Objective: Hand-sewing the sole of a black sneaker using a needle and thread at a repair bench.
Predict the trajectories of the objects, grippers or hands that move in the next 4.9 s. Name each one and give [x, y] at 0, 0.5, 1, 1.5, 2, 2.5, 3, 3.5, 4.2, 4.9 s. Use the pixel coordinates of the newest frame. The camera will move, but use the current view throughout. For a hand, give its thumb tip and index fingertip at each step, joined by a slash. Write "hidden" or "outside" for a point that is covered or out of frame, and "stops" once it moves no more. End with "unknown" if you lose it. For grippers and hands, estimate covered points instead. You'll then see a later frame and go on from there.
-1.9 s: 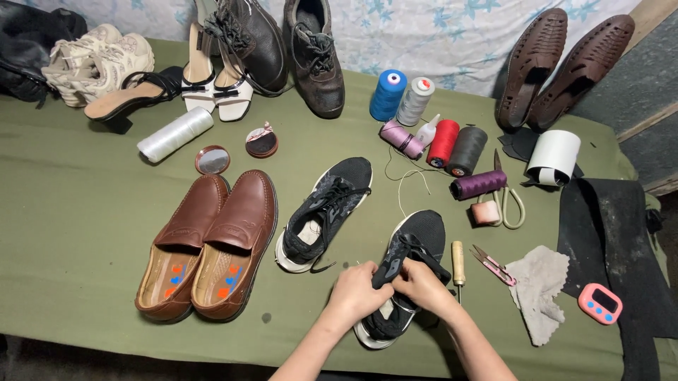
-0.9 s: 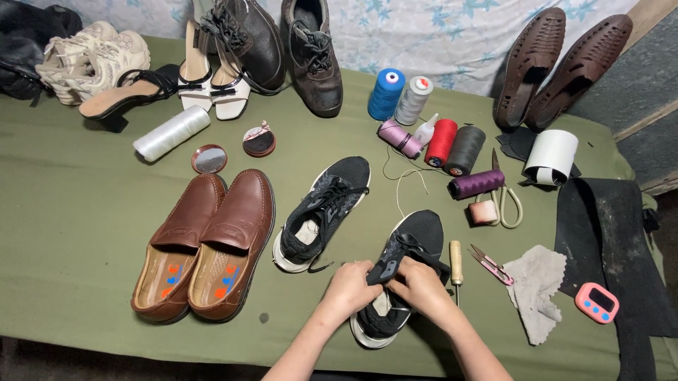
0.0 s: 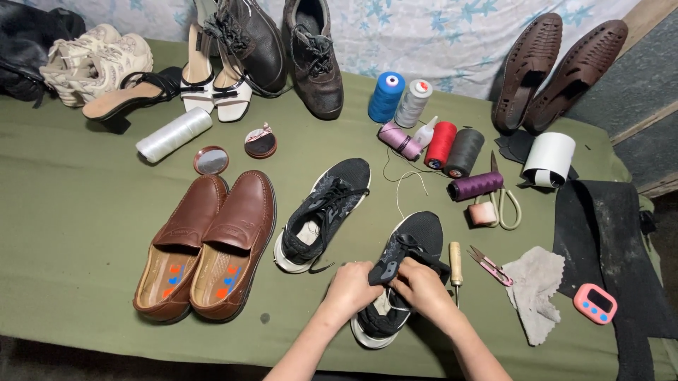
black sneaker with white sole: [397, 278] [397, 278] [398, 278] [398, 278] [398, 278] [397, 278] [396, 278] [397, 279] [420, 294] [401, 273]
left hand: [377, 288]/[368, 282] [376, 289]/[369, 282] [376, 289]/[370, 282] [377, 286]/[370, 282] [376, 289]/[369, 282] [376, 288]/[368, 283] [375, 287]/[363, 286] [364, 282]/[367, 286] [391, 273]/[389, 282] [321, 258]/[317, 271]
right hand: [391, 279]/[389, 276] [395, 275]/[409, 284] [394, 284]/[400, 288] [389, 281]/[397, 280] [397, 281]/[411, 281] [410, 292]/[409, 294] [414, 275]/[408, 290] [428, 273]/[421, 288] [462, 281]/[458, 297] [436, 280]/[426, 287]

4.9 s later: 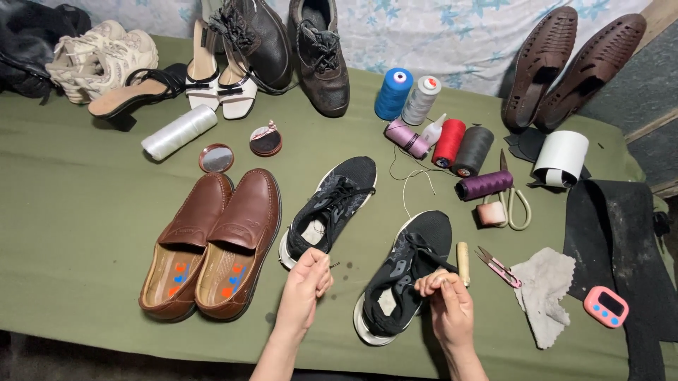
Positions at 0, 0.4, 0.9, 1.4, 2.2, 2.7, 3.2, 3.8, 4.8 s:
black sneaker with white sole: [404, 277] [404, 277] [403, 271] [402, 273] [401, 273] [404, 271] [400, 272] [402, 274] [435, 283]
wooden-handled awl: [463, 266] [463, 266] [463, 266] [463, 266] [508, 274] [431, 294] [428, 283] [428, 286] [452, 331]
white sewing thread: [408, 286] [427, 284] [385, 273] hidden hidden [354, 264] stops
left hand: [327, 259]/[322, 271] [392, 297]/[389, 300] [364, 282]/[368, 279] [377, 299]/[363, 294] [366, 293]/[369, 296] [368, 294]/[358, 284] [361, 284]/[345, 284] [375, 291]/[354, 291] [391, 317]/[390, 267]
right hand: [444, 282]/[433, 289] [464, 274]/[453, 278] [399, 282]/[399, 269] [405, 273]/[407, 276] [498, 277]/[502, 261] [417, 293]/[427, 287] [415, 283]/[423, 276] [414, 286]/[422, 280] [443, 337]/[435, 314]

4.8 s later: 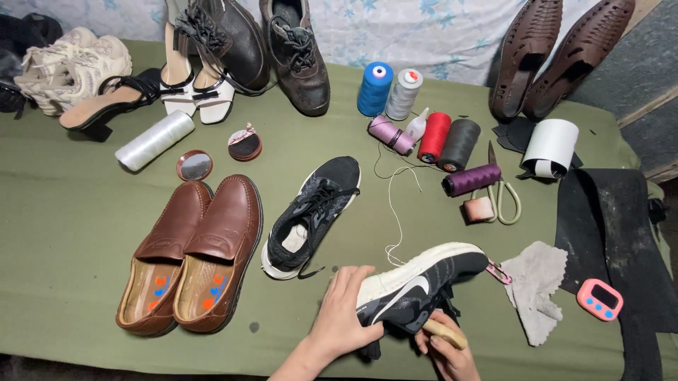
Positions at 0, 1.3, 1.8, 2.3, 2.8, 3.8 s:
left hand: [376, 324]/[374, 272] [376, 326]/[361, 299] [376, 318]/[362, 298] [376, 318]/[363, 298] [374, 318]/[363, 305] [371, 312]/[362, 299]
right hand: [434, 340]/[425, 315] [410, 326]/[411, 329] [401, 327]/[400, 315] [402, 326]/[402, 312] [402, 323]/[403, 311] [407, 323]/[406, 318]

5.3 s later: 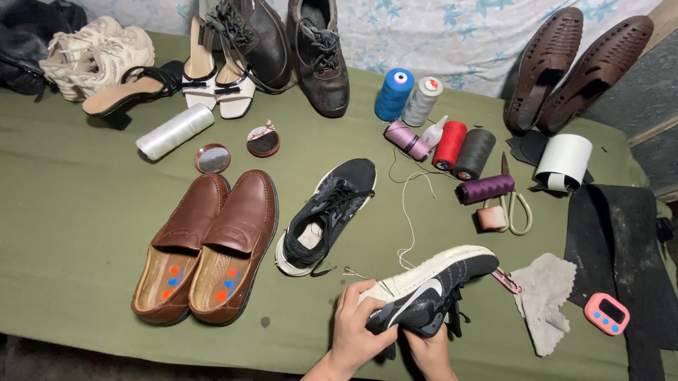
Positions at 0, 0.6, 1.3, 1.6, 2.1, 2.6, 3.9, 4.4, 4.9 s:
black sneaker with white sole: [426, 291] [428, 292] [422, 305] [427, 300] [430, 304] [430, 304] [431, 303] [433, 300] [425, 289]
white sewing thread: [352, 272] [352, 272] [389, 289] [381, 293] [374, 291] [374, 289] [376, 282] [375, 280] [370, 268]
left hand: [392, 321]/[382, 307] [395, 321]/[381, 310] [391, 282]/[385, 289] [390, 299]/[382, 297] [386, 286]/[379, 294] [389, 283]/[381, 289] [393, 277]/[384, 282] [392, 272]/[384, 277] [386, 263]/[378, 271]
right hand: [405, 322]/[403, 314] [411, 331]/[403, 324] [411, 339]/[407, 324] [410, 330]/[403, 318] [401, 332]/[404, 348] [398, 335]/[390, 343] [403, 330]/[411, 306] unknown

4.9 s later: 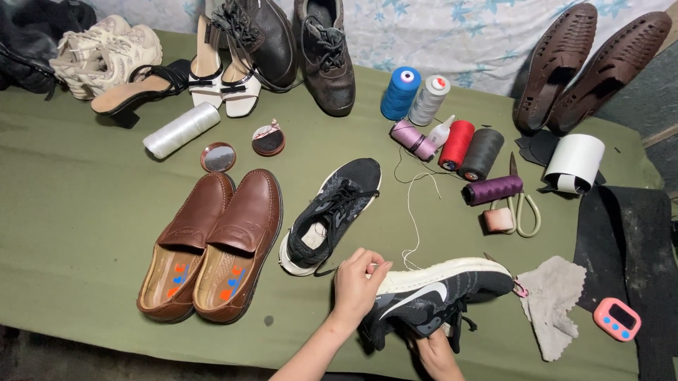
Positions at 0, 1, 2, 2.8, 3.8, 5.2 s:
black sneaker with white sole: [429, 291] [416, 272] stops
white sewing thread: [373, 269] [418, 284] hidden hidden hidden hidden
left hand: [389, 265]/[381, 272] [379, 261]/[371, 268] [394, 274]/[385, 274] [381, 271]/[374, 268] [386, 280]/[388, 235] [394, 262]/[388, 266]

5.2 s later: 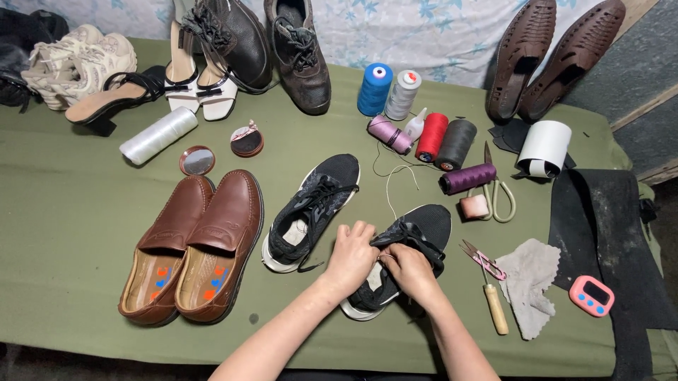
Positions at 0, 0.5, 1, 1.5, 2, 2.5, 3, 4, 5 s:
black sneaker with white sole: [399, 260] [399, 261] [398, 261] [397, 260] [396, 259] [395, 258] [394, 258] [393, 259] [406, 275]
white sewing thread: hidden hidden hidden [383, 260] [387, 258] [381, 255] [381, 258] [381, 263] [373, 285]
left hand: [377, 254]/[372, 258] [375, 258]/[371, 259] [372, 260]/[369, 259] [373, 260]/[370, 259] [371, 260]/[371, 258] [371, 260]/[369, 256] [357, 249]/[365, 236] [359, 260]/[360, 264] [358, 259]/[351, 276]
right hand: [382, 258]/[388, 261] [381, 259]/[383, 262] [381, 267]/[382, 257] [383, 267]/[384, 256] [388, 262]/[389, 250] [379, 265]/[379, 263] [383, 266]/[384, 264] [389, 263]/[382, 256] [438, 261]/[434, 267]

